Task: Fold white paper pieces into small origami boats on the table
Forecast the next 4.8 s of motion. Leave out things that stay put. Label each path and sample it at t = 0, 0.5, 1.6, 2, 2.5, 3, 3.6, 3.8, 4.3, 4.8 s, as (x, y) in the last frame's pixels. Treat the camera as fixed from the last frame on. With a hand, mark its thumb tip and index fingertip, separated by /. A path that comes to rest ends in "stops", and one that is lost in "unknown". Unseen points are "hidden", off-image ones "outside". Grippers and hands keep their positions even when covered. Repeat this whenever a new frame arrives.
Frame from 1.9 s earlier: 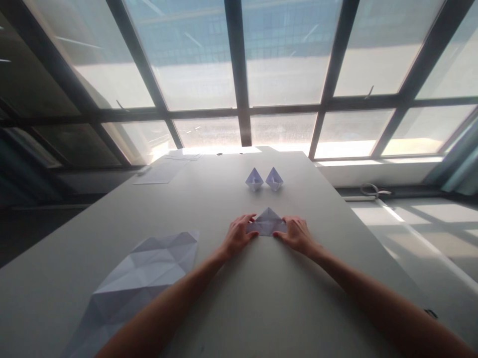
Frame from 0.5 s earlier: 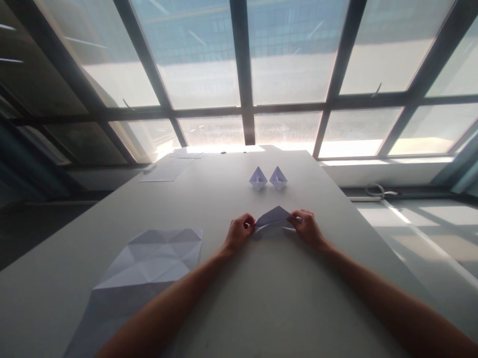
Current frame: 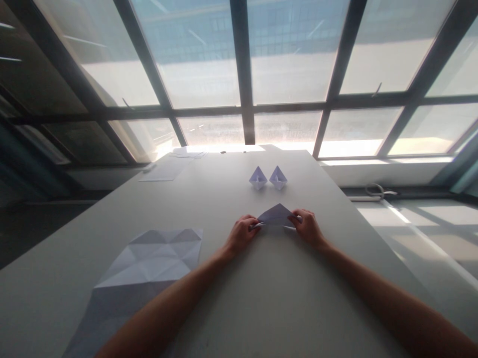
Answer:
white origami paper piece: (276, 217) (274, 217) (273, 219) (273, 220) (270, 214) (268, 211) stops
left hand: (262, 227)/(263, 225) (253, 220)/(255, 215) (259, 225)/(263, 222) (259, 224)/(261, 222) (253, 220)/(255, 217) stops
right hand: (289, 216)/(288, 218) (288, 218)/(288, 219) (286, 218)/(286, 222) (285, 219)/(286, 222) (296, 207)/(291, 208) (291, 216)/(295, 214) (288, 223)/(284, 214) (287, 220)/(285, 220) (287, 219)/(285, 221) (289, 215)/(292, 212)

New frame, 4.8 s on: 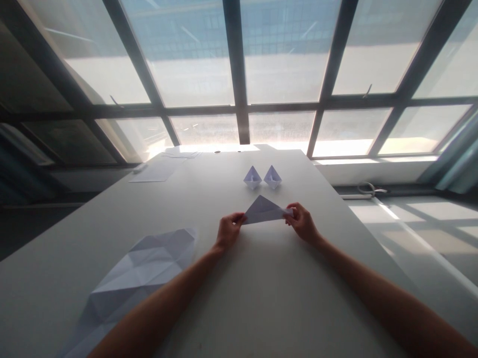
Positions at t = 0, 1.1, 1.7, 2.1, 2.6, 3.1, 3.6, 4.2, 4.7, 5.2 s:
white origami paper piece: (263, 211) (264, 212) (266, 216) (269, 224) (270, 229) (268, 236) (269, 233) stops
left hand: (248, 217)/(249, 215) (249, 217)/(250, 216) (251, 223)/(251, 211) (255, 234)/(263, 227) (260, 245)/(273, 231) (266, 248)/(275, 229) (266, 246)/(273, 228) (263, 239)/(271, 225) stops
right hand: (283, 215)/(287, 211) (285, 212)/(284, 214) (287, 211)/(287, 207) (288, 215)/(287, 211) (284, 218)/(282, 220) (274, 228)/(275, 215) (290, 219)/(291, 207) (262, 247)/(269, 219) (262, 246)/(268, 218) (283, 219)/(284, 208)

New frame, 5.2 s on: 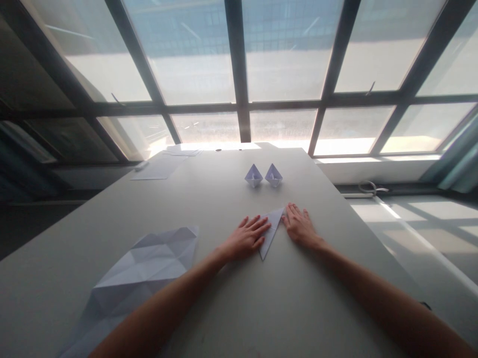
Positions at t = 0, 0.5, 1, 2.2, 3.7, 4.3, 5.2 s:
left hand: (265, 239)/(273, 225) (264, 237)/(272, 227) (265, 234)/(260, 215) (254, 219)/(259, 207) (269, 246)/(275, 227) (269, 243)/(272, 225) (265, 236)/(264, 218)
right hand: (284, 217)/(285, 206) (278, 224)/(274, 213) (277, 225)/(275, 218) (272, 221)/(270, 213) (271, 231)/(269, 215) (278, 224)/(278, 212) (273, 228)/(270, 215)

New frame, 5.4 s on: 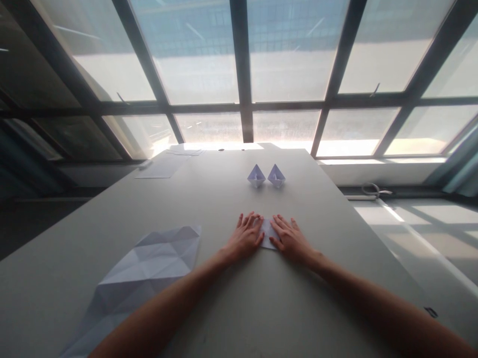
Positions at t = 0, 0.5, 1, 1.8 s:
white origami paper piece: (268, 234) (269, 231) (268, 231) (271, 223)
right hand: (271, 238)/(269, 222) (277, 230)/(276, 216) (278, 230)/(277, 215) (281, 227)/(280, 222)

